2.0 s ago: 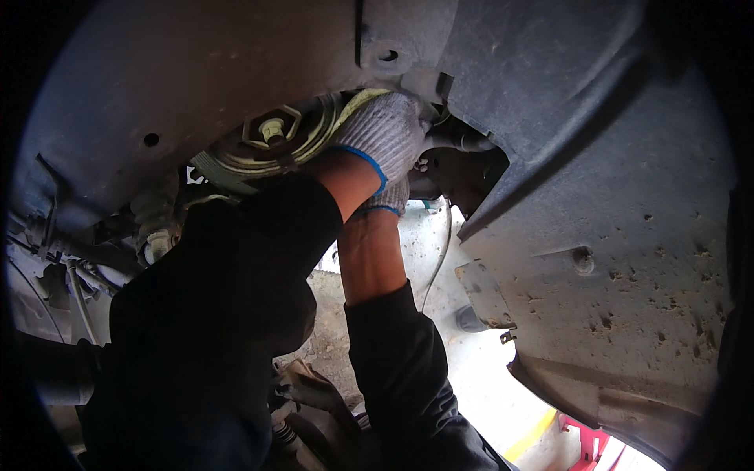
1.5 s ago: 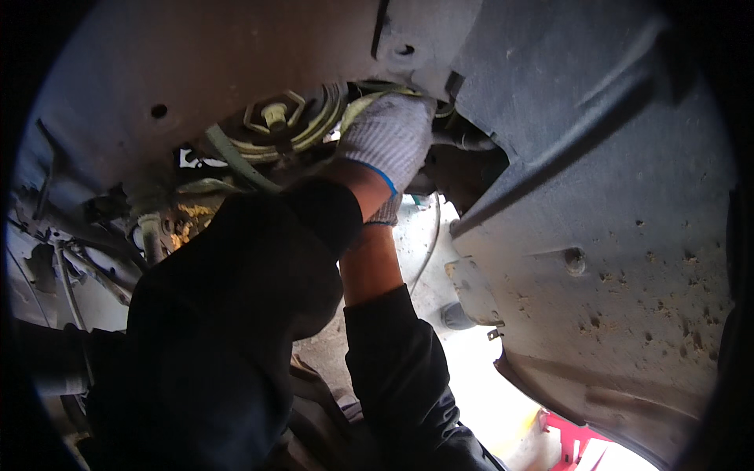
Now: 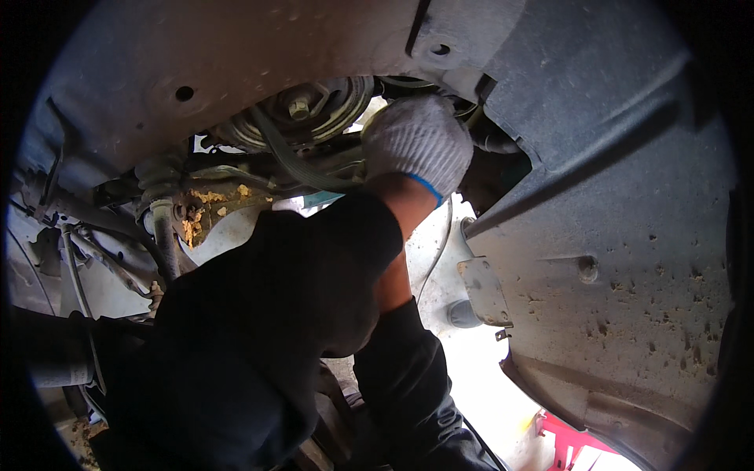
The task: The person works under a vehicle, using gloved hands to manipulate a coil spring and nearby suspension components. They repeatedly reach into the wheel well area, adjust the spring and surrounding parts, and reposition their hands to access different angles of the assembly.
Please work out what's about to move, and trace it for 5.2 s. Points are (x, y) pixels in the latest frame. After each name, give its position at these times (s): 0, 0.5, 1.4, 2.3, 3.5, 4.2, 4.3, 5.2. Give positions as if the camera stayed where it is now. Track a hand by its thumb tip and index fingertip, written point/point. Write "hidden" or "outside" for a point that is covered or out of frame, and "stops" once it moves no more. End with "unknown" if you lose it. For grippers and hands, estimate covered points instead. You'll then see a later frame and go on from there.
black rubber drive belt: (304, 173) (304, 168) (295, 153) (269, 91) hidden (281, 133) (284, 135) hidden
left hand: (438, 143)/(429, 136) (444, 149)/(436, 143) (441, 156)/(438, 152) (448, 149)/(453, 141) (467, 129)/(463, 126) (408, 159)/(401, 157) (392, 160)/(388, 155) (392, 143)/(408, 124)

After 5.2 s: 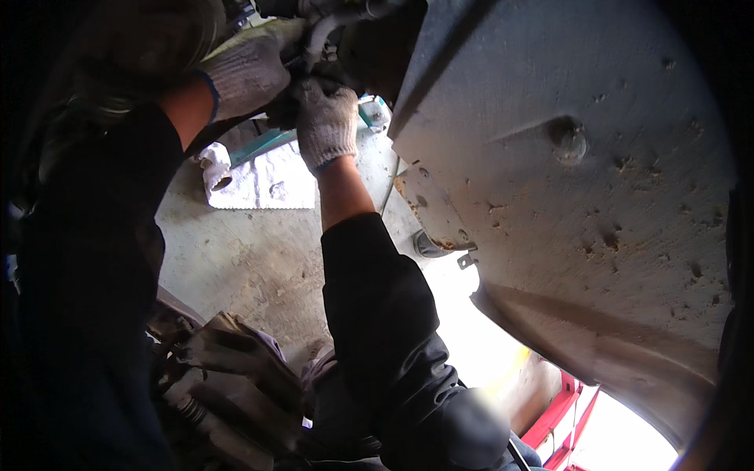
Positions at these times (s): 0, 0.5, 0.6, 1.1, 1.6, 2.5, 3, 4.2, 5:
black rubber drive belt: hidden hidden hidden (189, 100) (201, 100) (207, 74) (192, 82) (191, 68) (139, 52)
left hand: (283, 61)/(300, 36) (286, 61)/(305, 50) (295, 61)/(302, 48) (303, 54)/(308, 46) (333, 35)/(311, 45) (315, 51)/(317, 45) (297, 73)/(301, 64) (275, 85)/(272, 74) (175, 135)/(181, 116)
right hand: (298, 77)/(288, 80) (304, 81)/(296, 84) (307, 84)/(297, 87) (315, 78)/(302, 94) (312, 81)/(301, 90) (317, 93)/(308, 81) (311, 86)/(300, 92) (303, 106)/(292, 92) (207, 118)/(221, 98)

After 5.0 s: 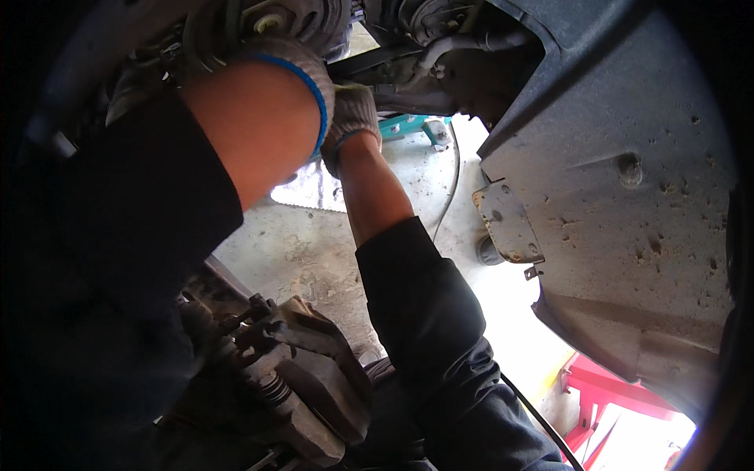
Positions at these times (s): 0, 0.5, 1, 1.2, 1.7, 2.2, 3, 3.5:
black rubber drive belt: (233, 29) (261, 61) (254, 72) (249, 73) (253, 74) (260, 78) (259, 79) (251, 74)
left hand: (272, 116)/(277, 99) (124, 213)/(128, 166) unknown
right hand: (298, 108)/(312, 93) (276, 119)/(275, 85) (271, 87)/(246, 87) (244, 109)/(228, 101) (238, 114)/(231, 101) (237, 128)/(237, 107) (260, 105)/(243, 101) (257, 106)/(240, 100)

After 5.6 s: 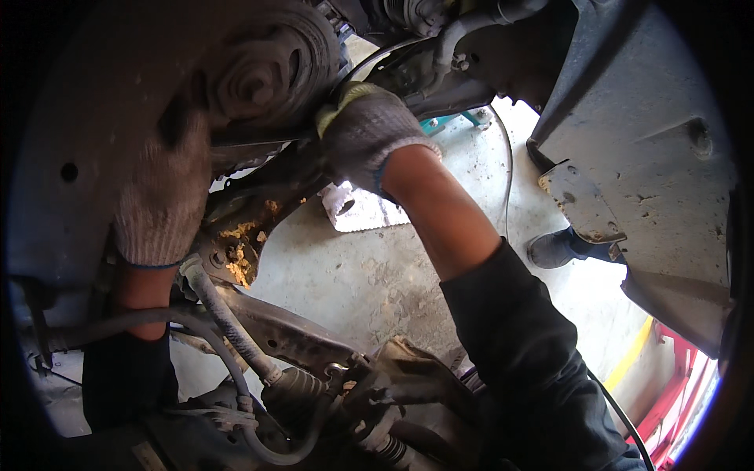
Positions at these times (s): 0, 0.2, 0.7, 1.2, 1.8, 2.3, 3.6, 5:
black rubber drive belt: (277, 135) (275, 134) (271, 129) (277, 111) (278, 113) (274, 114) (290, 110) (293, 108)
left hand: (184, 128)/(179, 73) (190, 151)/(178, 103) (187, 162)/(187, 115) (183, 168)/(177, 132) (192, 151)/(146, 118) (194, 150)/(155, 114) (204, 148)/(169, 110) (203, 154)/(170, 119)
right hand: (331, 142)/(330, 133) (334, 141)/(335, 133) (323, 119)/(332, 115) outside outside outside outside outside

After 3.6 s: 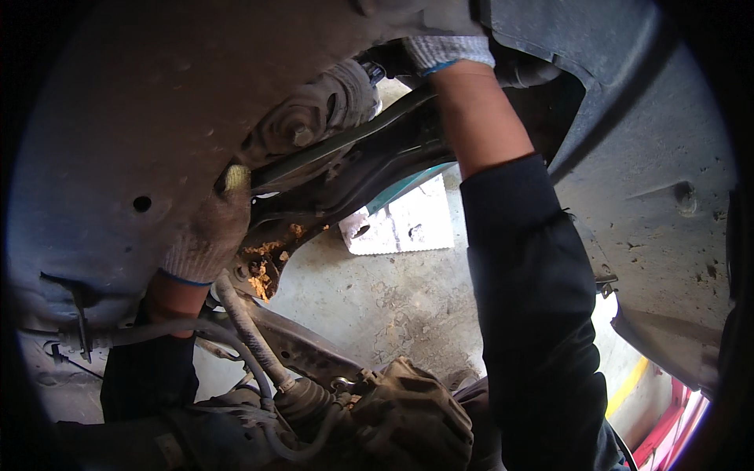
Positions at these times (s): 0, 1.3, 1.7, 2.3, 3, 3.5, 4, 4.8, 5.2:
black rubber drive belt: (324, 147) (327, 146) (316, 150) (309, 152) stops
right hand: outside (407, 2)/outside (419, 42)/(421, 26) (367, 83)/(358, 54) (388, 46)/(363, 40) (389, 43)/(361, 34) (375, 50)/(355, 35) (391, 40)/(365, 33) (387, 43)/(361, 40)

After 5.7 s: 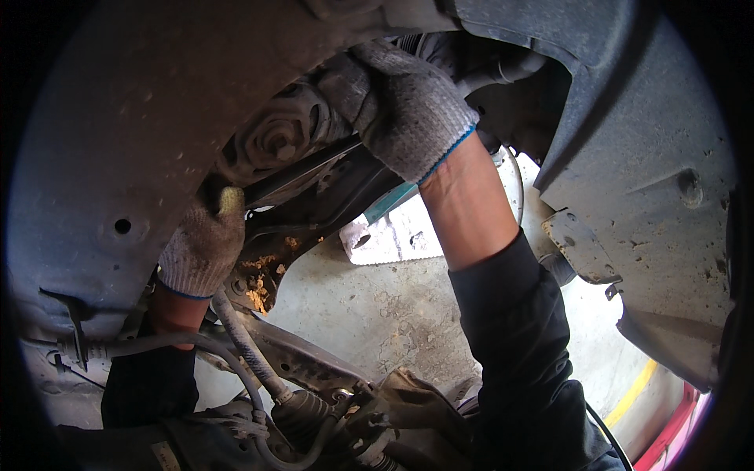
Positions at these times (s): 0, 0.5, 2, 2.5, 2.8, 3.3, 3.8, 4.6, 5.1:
left hand: (237, 189)/(196, 148) (240, 198)/(199, 153) (240, 187)/(221, 141) (240, 186)/(221, 130) (238, 187)/(220, 131) (237, 183)/(217, 131) (244, 181)/(213, 130) (240, 186)/(214, 136) (237, 186)/(213, 139)
right hand: (366, 54)/(346, 49) (373, 49)/(346, 45) (369, 42)/(347, 36) (380, 41)/(354, 37) (379, 41)/(355, 38) (375, 43)/(356, 43) (377, 41)/(361, 43) (374, 43)/(354, 44) (376, 42)/(356, 41)

